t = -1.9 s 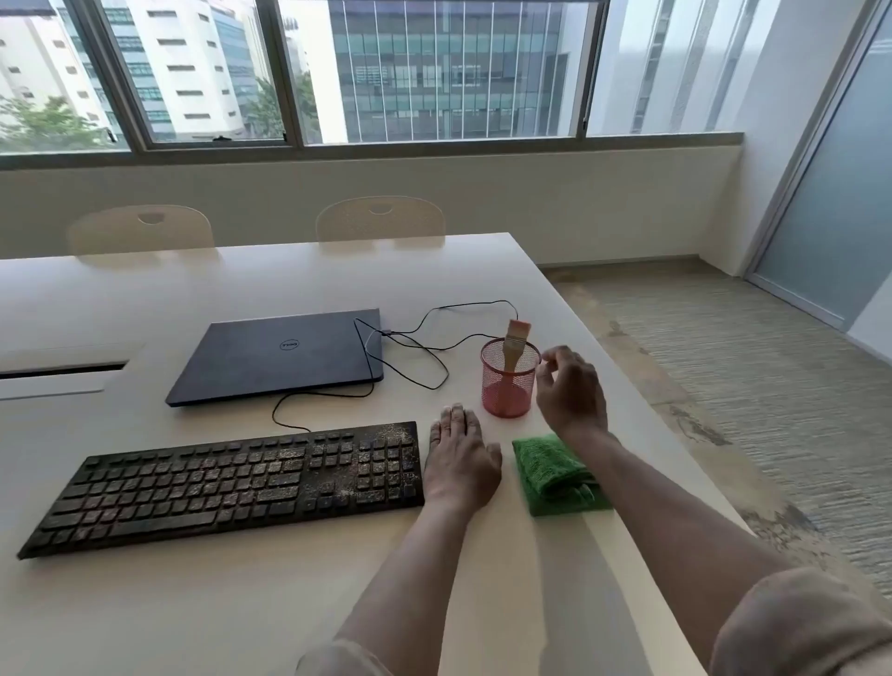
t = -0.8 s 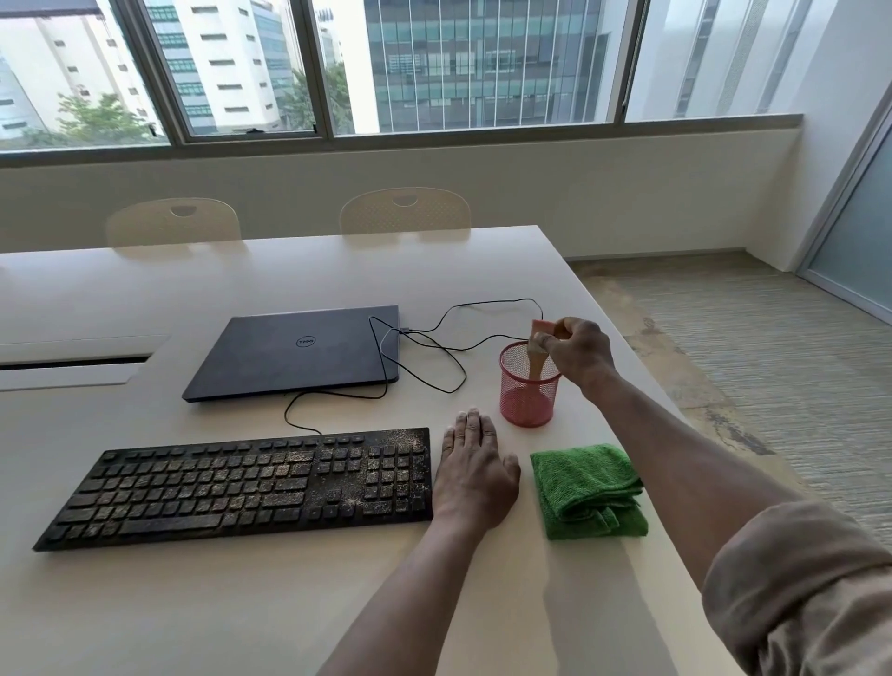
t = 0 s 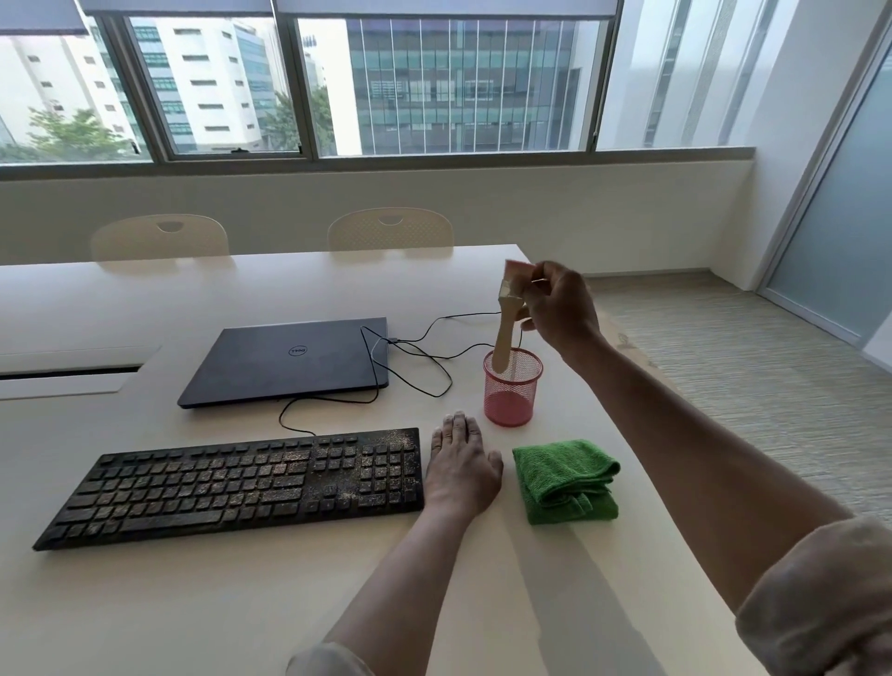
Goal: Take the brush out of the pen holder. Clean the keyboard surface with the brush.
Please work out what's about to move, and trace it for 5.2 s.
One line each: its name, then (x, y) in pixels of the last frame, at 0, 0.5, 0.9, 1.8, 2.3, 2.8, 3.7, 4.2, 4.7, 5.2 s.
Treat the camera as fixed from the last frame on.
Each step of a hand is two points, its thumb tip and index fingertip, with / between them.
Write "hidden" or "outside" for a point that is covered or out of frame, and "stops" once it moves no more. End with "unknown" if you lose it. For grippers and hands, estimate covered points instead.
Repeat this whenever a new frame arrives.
small wooden-handled brush: (509, 314) (484, 398) (428, 450) (203, 525) (177, 463) (145, 433) (101, 422) (94, 435) (75, 429) (55, 460)
left hand: (493, 448)/(467, 412) (477, 471)/(477, 456) (409, 464)/(419, 473) (180, 513)/(184, 533) (39, 517)/(63, 492) (63, 495)/(74, 462) (77, 480)/(101, 444) stops
right hand: (517, 286)/(516, 290) (485, 356)/(491, 366) (437, 409)/(442, 416) (192, 531)/(192, 503) (163, 462)/(169, 459) (131, 424)/(135, 427) (94, 406)/(102, 411) (90, 419)/(91, 420) (67, 416)/(70, 420) (46, 446)/(53, 451)

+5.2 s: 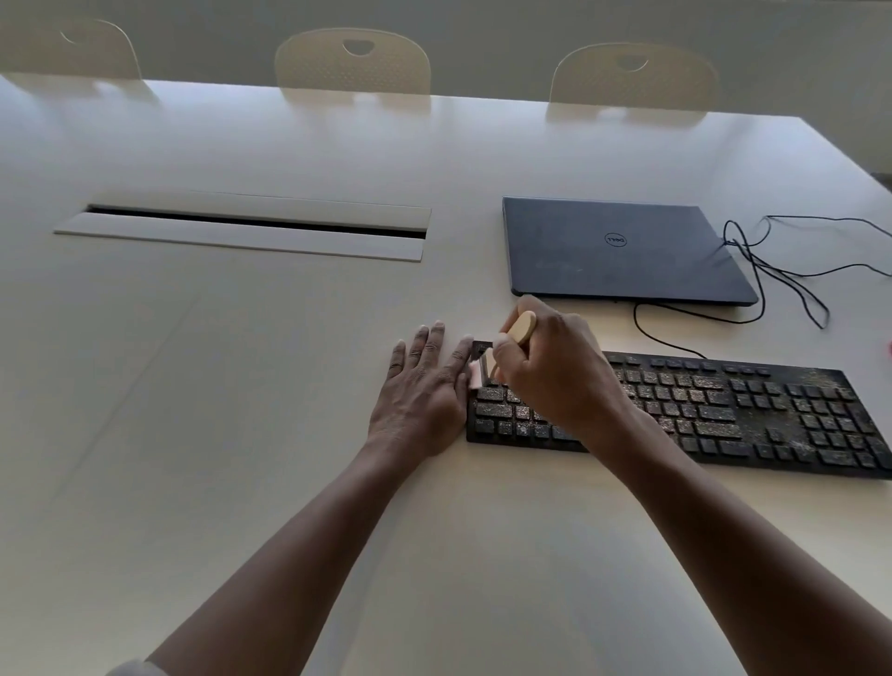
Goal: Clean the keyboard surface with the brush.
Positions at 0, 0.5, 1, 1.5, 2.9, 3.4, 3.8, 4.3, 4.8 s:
small wooden-handled brush: (502, 351) (514, 366) (517, 371) (535, 375) (507, 402) (535, 402) (538, 379) (512, 351) (529, 347)
right hand: (500, 335)/(504, 342) (514, 341)/(517, 354) (516, 351)/(519, 364) (533, 343)/(539, 353) (507, 366)/(510, 384) (541, 374)/(537, 390) (544, 351)/(537, 367) (511, 329)/(508, 344) (523, 330)/(517, 336)

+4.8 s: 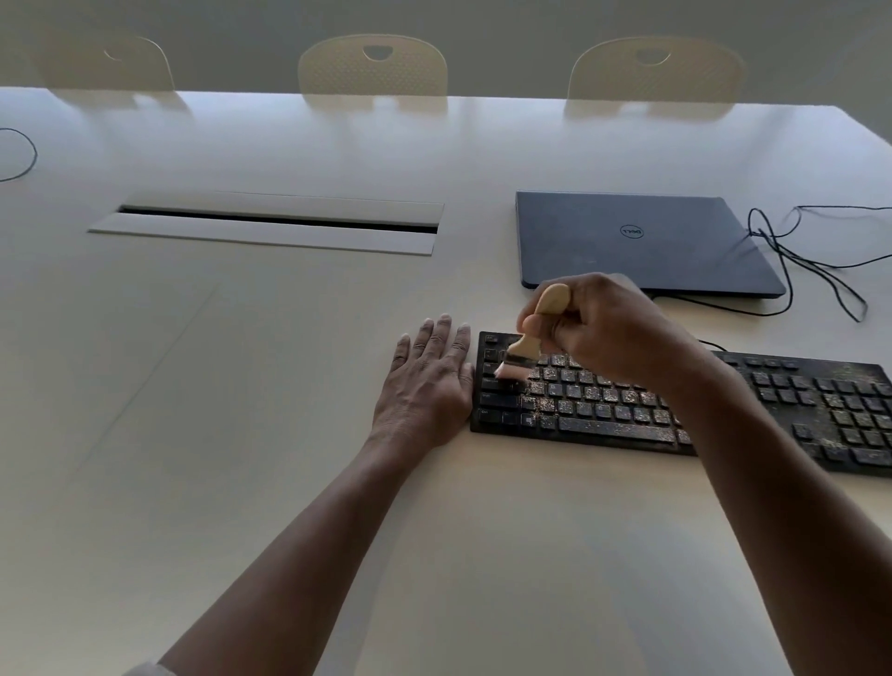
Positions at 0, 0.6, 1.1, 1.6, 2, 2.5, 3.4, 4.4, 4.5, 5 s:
small wooden-handled brush: (532, 333) (513, 314) (527, 307) (534, 294) (526, 308) (525, 313) (535, 339) (520, 367) (505, 361) (504, 388)
right hand: (526, 316)/(520, 322) (517, 302)/(508, 308) (527, 293)/(515, 298) (526, 269)/(520, 281) (520, 270)/(523, 288) (522, 275)/(529, 297) (531, 305)/(541, 328) (512, 322)/(516, 344) (499, 321)/(502, 342) (495, 345)/(504, 370)

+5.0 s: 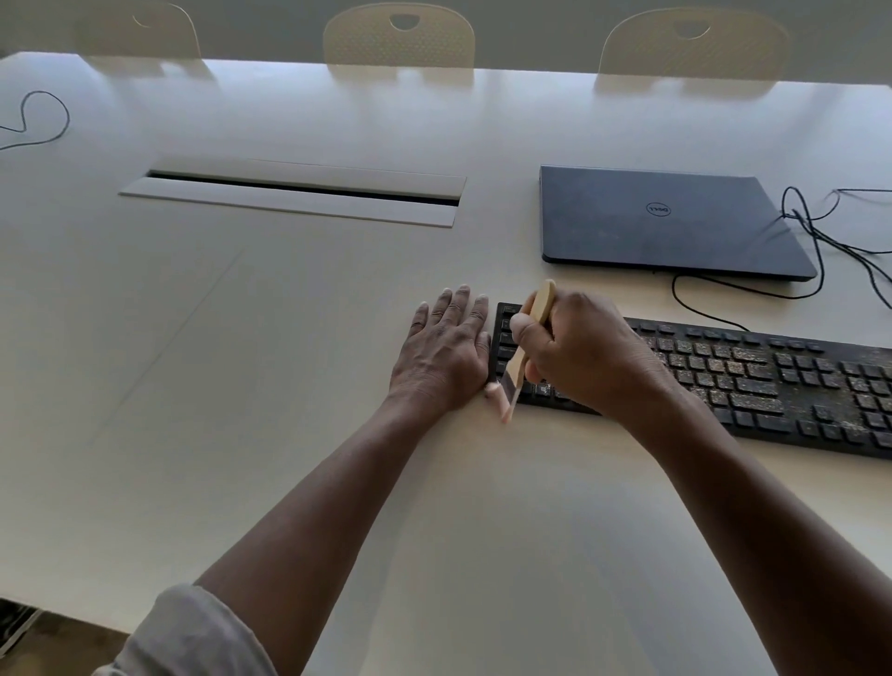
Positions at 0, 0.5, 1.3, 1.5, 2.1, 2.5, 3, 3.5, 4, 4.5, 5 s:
small wooden-handled brush: (521, 353) (574, 343) (562, 364) (541, 368) (569, 348) (562, 332) (552, 312) (548, 313) (554, 295) (532, 265) (520, 266)
right hand: (514, 310)/(522, 335) (570, 308)/(572, 334) (559, 346)/(560, 356) (538, 355)/(539, 364) (572, 326)/(569, 334) (566, 304)/(563, 319) (559, 289)/(557, 298) (545, 287)/(544, 298) (556, 260)/(556, 269) (542, 233)/(537, 250) (527, 238)/(527, 262)

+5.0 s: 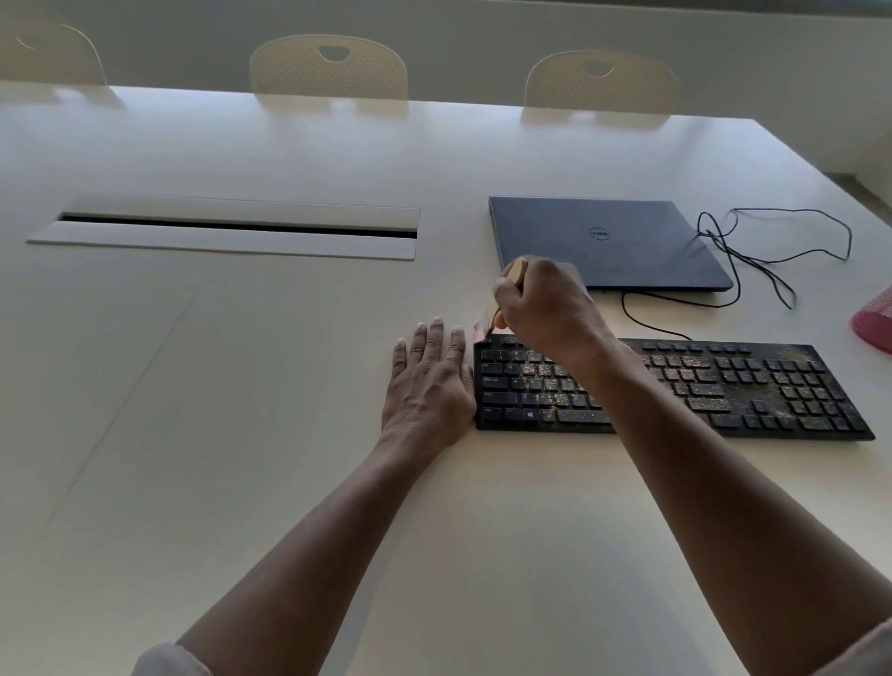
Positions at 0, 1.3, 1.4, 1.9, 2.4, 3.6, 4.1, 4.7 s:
small wooden-handled brush: (499, 301) (553, 317) (549, 304) (535, 303) (535, 327) (550, 364) (553, 386) (555, 373)
right hand: (504, 276)/(504, 296) (557, 281)/(551, 297) (551, 274)/(543, 288) (544, 273)/(536, 289) (539, 296)/(535, 313) (556, 330)/(555, 358) (559, 343)/(556, 373) (568, 338)/(553, 356)

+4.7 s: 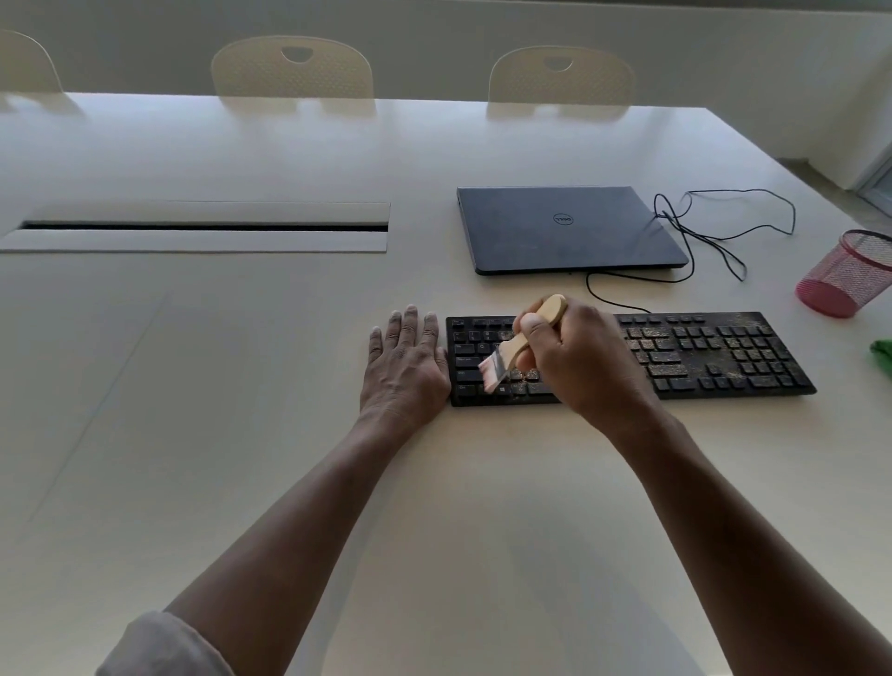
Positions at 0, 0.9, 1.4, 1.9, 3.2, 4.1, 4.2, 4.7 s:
small wooden-handled brush: (520, 344) (528, 351) (538, 343) (552, 342) (533, 290) (527, 316) (530, 325) (538, 324)
right hand: (529, 310)/(517, 329) (525, 331)/(529, 336) (527, 327)/(534, 331) (542, 328)/(556, 328) (529, 284)/(532, 280) (522, 299)/(529, 304) (528, 302)/(532, 310) (537, 301)/(536, 313)

